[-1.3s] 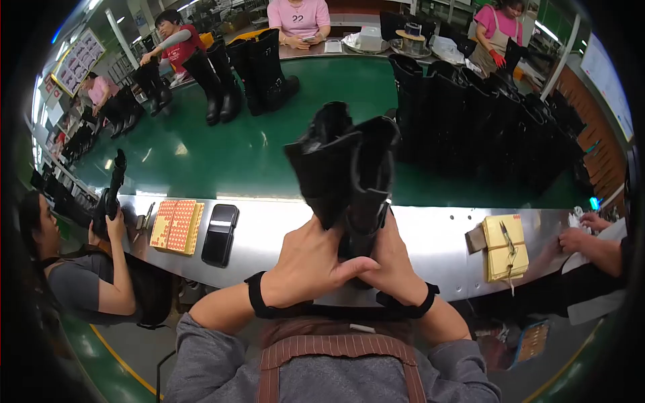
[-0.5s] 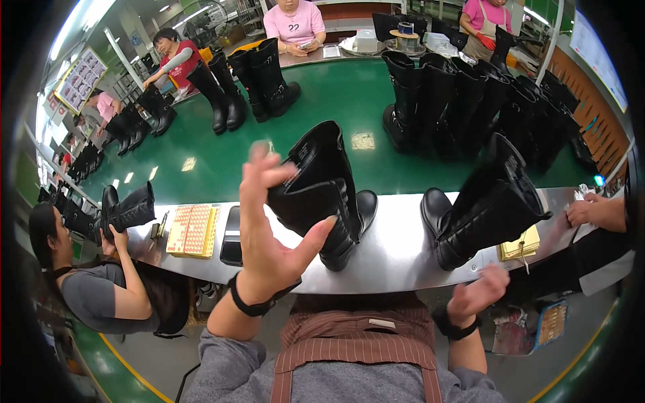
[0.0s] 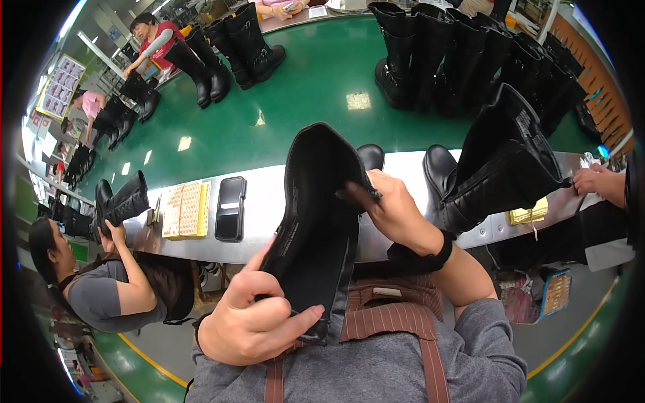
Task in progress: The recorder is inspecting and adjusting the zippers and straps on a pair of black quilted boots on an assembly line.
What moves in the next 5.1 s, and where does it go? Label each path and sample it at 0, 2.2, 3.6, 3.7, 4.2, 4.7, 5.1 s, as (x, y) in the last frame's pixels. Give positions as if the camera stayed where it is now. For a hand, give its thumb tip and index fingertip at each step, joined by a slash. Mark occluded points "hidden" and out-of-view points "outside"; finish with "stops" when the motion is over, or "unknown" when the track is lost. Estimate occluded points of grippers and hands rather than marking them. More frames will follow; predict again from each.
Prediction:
black quilted tall boot: (317, 232) (301, 138) (272, 152) stops
black quilted tall boot: (489, 171) (489, 171) (492, 162) (480, 153) (457, 147) (434, 152) (394, 132)
left hand: (290, 337)/(313, 316) (292, 179)/(262, 119) (310, 195)/(277, 176) (305, 199)/(265, 185) (407, 209)/(402, 220) (395, 188)/(392, 200) (322, 205)/(301, 182)
right hand: (351, 198)/(346, 176) (327, 170)/(330, 191) (442, 211)/(452, 194) (431, 211)/(439, 195) (418, 219)/(418, 203) (405, 222)/(408, 190) (368, 204)/(377, 183)

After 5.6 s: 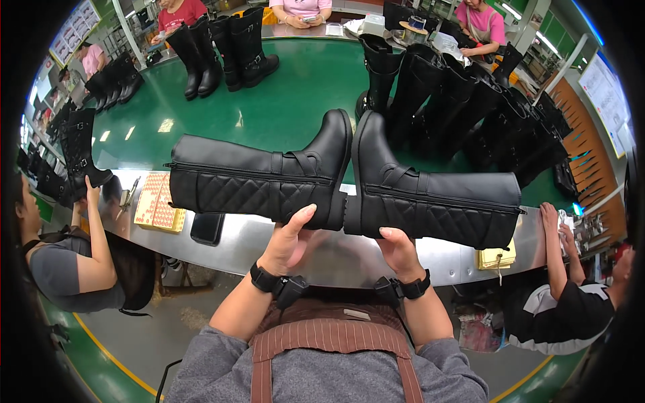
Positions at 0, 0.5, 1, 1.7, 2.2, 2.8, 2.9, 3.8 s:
black quilted tall boot: (267, 181) (255, 192) (251, 202) (237, 196) (243, 202) (256, 202) (262, 206) (323, 178)
black quilted tall boot: (428, 196) (445, 207) (452, 206) (452, 206) (452, 206) (452, 206) (452, 206) (377, 182)
left hand: (311, 207)/(320, 193) (314, 231)/(313, 209) (325, 255)/(324, 228) (312, 240)/(309, 220) (297, 237)/(290, 215) (305, 244)/(298, 222) (304, 248)/(299, 226) (353, 236)/(348, 213)
right hand: (384, 232)/(363, 226) (407, 248)/(415, 244) (350, 233)/(353, 223) (383, 219)/(376, 196) (476, 374)/(463, 329) unknown

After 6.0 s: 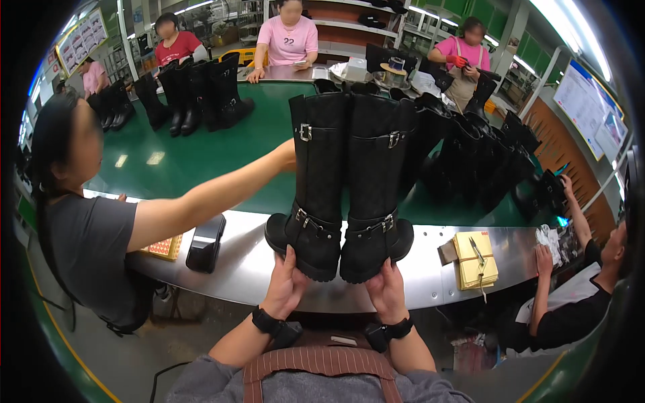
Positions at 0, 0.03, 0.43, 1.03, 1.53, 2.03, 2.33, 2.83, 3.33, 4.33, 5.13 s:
black quilted tall boot: (317, 186) (318, 188) (331, 192) (324, 193) (335, 197) (354, 211) (330, 202) (305, 212) (308, 202) (316, 211) (287, 212)
black quilted tall boot: (376, 186) (376, 188) (389, 195) (380, 196) (374, 204) (401, 227) (387, 225) (387, 225) (387, 225) (387, 225) (397, 223)
left hand: (288, 245)/(292, 231) (289, 246)/(294, 231) (297, 250)/(303, 236) (297, 249)/(299, 236) (298, 246)/(316, 241) (305, 234)/(328, 236) (278, 238)/(307, 234) (253, 247)/(270, 236) (255, 244)/(256, 228) (260, 242)/(264, 226) (312, 252)/(295, 228)
right hand: (388, 257)/(377, 241) (391, 258)/(378, 242) (400, 266)/(386, 251) (395, 261)/(384, 247) (392, 262)/(421, 227) (371, 266)/(390, 241) (337, 286)/(353, 257) (300, 252)/(311, 232) (298, 228)/(311, 224) (315, 257)/(318, 238) (359, 279)/(390, 250)

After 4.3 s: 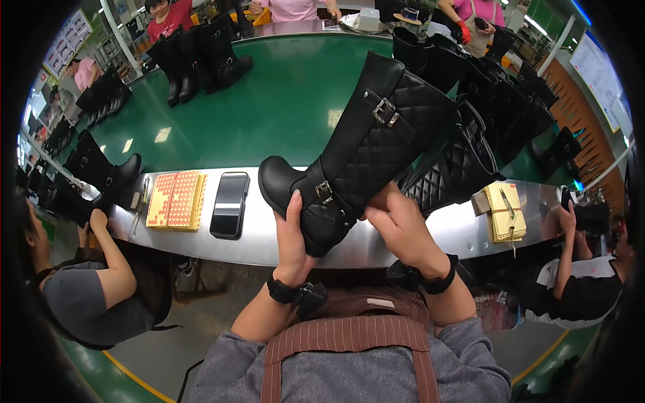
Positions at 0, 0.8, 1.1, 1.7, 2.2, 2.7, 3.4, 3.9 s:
black quilted tall boot: (358, 156) (320, 161) (333, 155) (426, 149) (411, 125) (398, 159) (323, 141) (303, 68)
black quilted tall boot: (453, 166) (440, 169) (384, 161) (400, 194) (371, 182) (340, 153) (283, 96) (282, 62)
left hand: (296, 195)/(297, 178) (350, 203)/(330, 179) (370, 225)/(336, 171) (374, 189)/(383, 168) (392, 281)/(379, 243) (363, 253)/(354, 203) (342, 177)/(324, 165) (310, 87)/(290, 82)
right hand: (362, 206)/(362, 186) (400, 230)/(430, 198) (358, 240)/(391, 191) (415, 241)/(411, 195) (391, 230)/(405, 186) (378, 252)/(398, 197) (405, 188)/(400, 176) (405, 193)/(400, 185)

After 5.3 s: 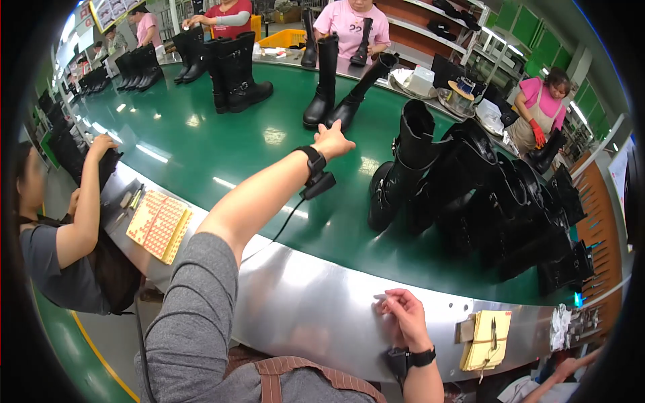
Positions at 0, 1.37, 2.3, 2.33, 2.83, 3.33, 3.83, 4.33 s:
black quilted tall boot: (355, 98) (324, 92) stops
left hand: (352, 147)/(336, 119) (303, 262)/(279, 208) (353, 292)/(327, 220) (338, 280)/(298, 210) (337, 264)/(341, 264) (353, 246)/(358, 255) (363, 255)/(357, 269) (365, 257)/(364, 269)
right hand: (388, 300)/(385, 293) (377, 272)/(364, 270) (385, 270)/(372, 269) (385, 270)/(372, 269) (382, 271)/(370, 271) (389, 262)/(375, 274) (378, 265)/(370, 272) (378, 269)/(370, 272)

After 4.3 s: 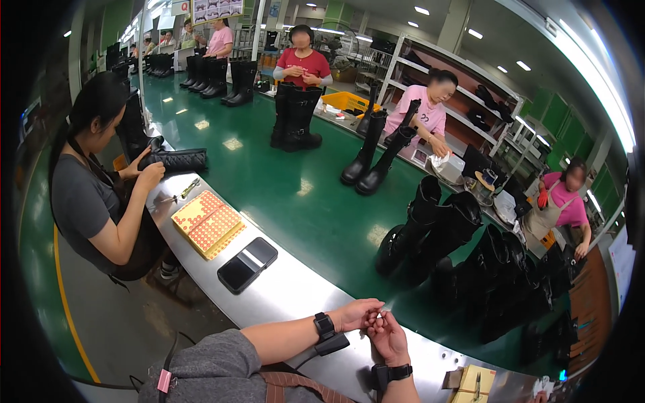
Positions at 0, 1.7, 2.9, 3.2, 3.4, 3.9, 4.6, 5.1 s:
left hand: (380, 301)/(378, 311) (382, 303)/(379, 311) (381, 303)/(377, 311) (382, 305)/(380, 309) (382, 307)/(380, 309) (375, 308)/(378, 307) (350, 229)/(346, 186) (375, 296)/(377, 297)

